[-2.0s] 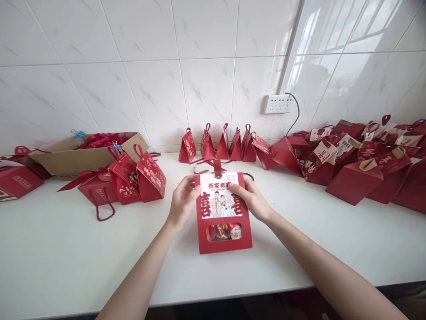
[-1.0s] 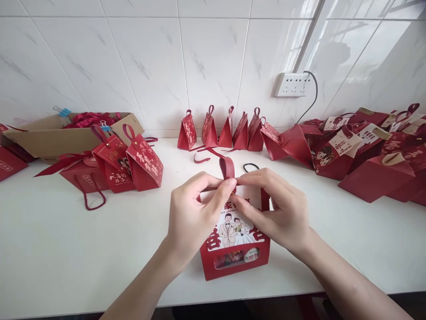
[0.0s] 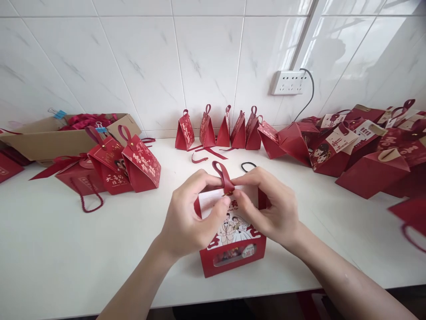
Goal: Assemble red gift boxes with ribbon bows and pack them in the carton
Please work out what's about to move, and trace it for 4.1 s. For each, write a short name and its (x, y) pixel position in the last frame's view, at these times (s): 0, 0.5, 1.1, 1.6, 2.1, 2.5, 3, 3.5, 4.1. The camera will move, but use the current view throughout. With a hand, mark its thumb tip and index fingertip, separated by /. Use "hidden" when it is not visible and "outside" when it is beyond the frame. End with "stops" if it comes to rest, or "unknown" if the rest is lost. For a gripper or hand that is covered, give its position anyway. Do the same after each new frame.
red gift box with wedding couple label and window: (230, 231) (229, 228) (227, 226) (228, 228) (229, 229) (231, 230) (231, 233) (232, 208) (220, 197)
left hand: (225, 195)/(231, 193) (220, 193)/(225, 190) (217, 193)/(221, 194) (219, 196)/(223, 199) (218, 198)/(224, 200) (221, 199)/(225, 202) (221, 200)/(229, 202) (217, 204)/(220, 195) (194, 165)/(208, 171)
right hand: (237, 190)/(232, 187) (235, 192)/(232, 187) (236, 194)/(229, 193) (238, 199)/(231, 201) (237, 201)/(230, 200) (239, 195)/(234, 203) (243, 198)/(235, 206) (241, 163)/(239, 165) (230, 171)/(224, 183)

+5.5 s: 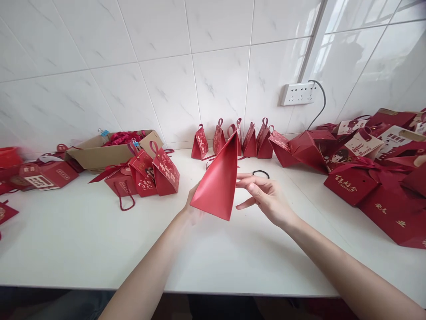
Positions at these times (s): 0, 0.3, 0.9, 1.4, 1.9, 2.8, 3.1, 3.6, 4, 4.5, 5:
red gift box with wedding couple label and window: (218, 182) (213, 162) (182, 167) (185, 169) stops
red rectangular gift box with gold characters and bow: hidden hidden outside outside outside (253, 258) (257, 263) (260, 269) (270, 281) (279, 298) (278, 296)
left hand: (212, 175)/(220, 179) (201, 173)/(193, 168) (189, 180)/(173, 183) (206, 190)/(199, 199) (220, 195)/(210, 203) (255, 255)/(231, 210) (263, 253)/(233, 217) (263, 259)/(231, 225) (266, 270)/(246, 235) (253, 277)/(249, 288) (242, 279)/(242, 291)
right hand: (245, 183)/(233, 186) (243, 175)/(236, 176) (260, 173)/(257, 172) (326, 149)/(332, 139) outside (315, 290)/(299, 271) (298, 289)/(308, 319) outside (344, 307)/(326, 319) (315, 273)/(324, 302) (316, 272)/(315, 298)

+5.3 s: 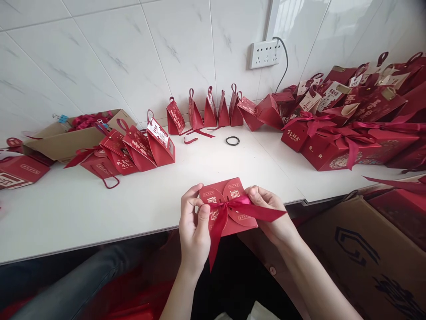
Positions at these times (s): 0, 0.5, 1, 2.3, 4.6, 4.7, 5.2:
red rectangular gift box with gold characters and bow: (228, 208) (230, 211) (228, 216) (239, 223) hidden hidden outside
left hand: (204, 203)/(206, 210) (214, 210)/(208, 212) (218, 233)/(231, 230) (210, 214)/(213, 217) unknown
right hand: (251, 188)/(250, 201) (245, 242)/(248, 178) (241, 230)/(254, 184) (253, 237)/(271, 191) unknown

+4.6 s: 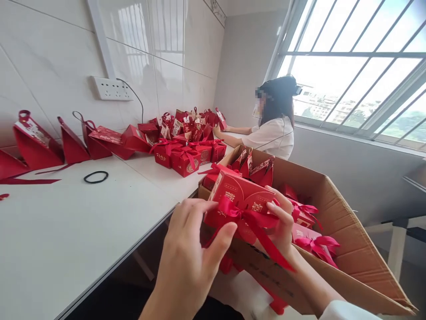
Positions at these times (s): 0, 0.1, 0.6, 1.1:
red rectangular gift box with gold characters and bow: (241, 204) (242, 209) (238, 214) (277, 182)
left hand: (227, 220)/(218, 204) (225, 217)/(217, 207) (248, 261)/(260, 255) (163, 212)/(163, 214)
right hand: (242, 221)/(265, 204) (242, 223)/(265, 207) (247, 233)/(269, 213) (275, 191)/(288, 176)

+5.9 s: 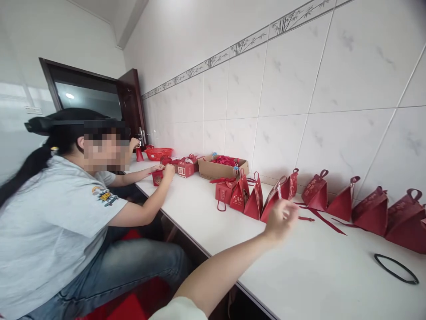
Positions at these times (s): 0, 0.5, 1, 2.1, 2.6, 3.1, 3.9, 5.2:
small red gift box with ribbon bow: hidden hidden outside hidden (327, 234) (333, 244) (342, 251) (340, 241)
left hand: (299, 215)/(300, 215) (275, 213)/(261, 194) (279, 220)/(284, 221) (286, 229)/(288, 234) (310, 210)/(320, 216) (317, 221)/(319, 217) (326, 229)/(326, 222) (326, 229)/(307, 232)

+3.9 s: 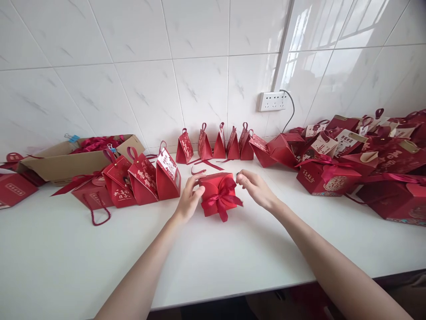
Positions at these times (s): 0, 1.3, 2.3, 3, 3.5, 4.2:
left hand: (204, 185)/(205, 177) (204, 184)/(193, 196) (216, 189)/(204, 173) (215, 187)/(199, 174) (219, 191)/(203, 173) (207, 185)/(202, 190)
right hand: (235, 174)/(240, 186) (229, 194)/(238, 195) (229, 200)/(231, 199) (230, 209)/(235, 214) (225, 186)/(232, 189) (226, 207)/(227, 166)

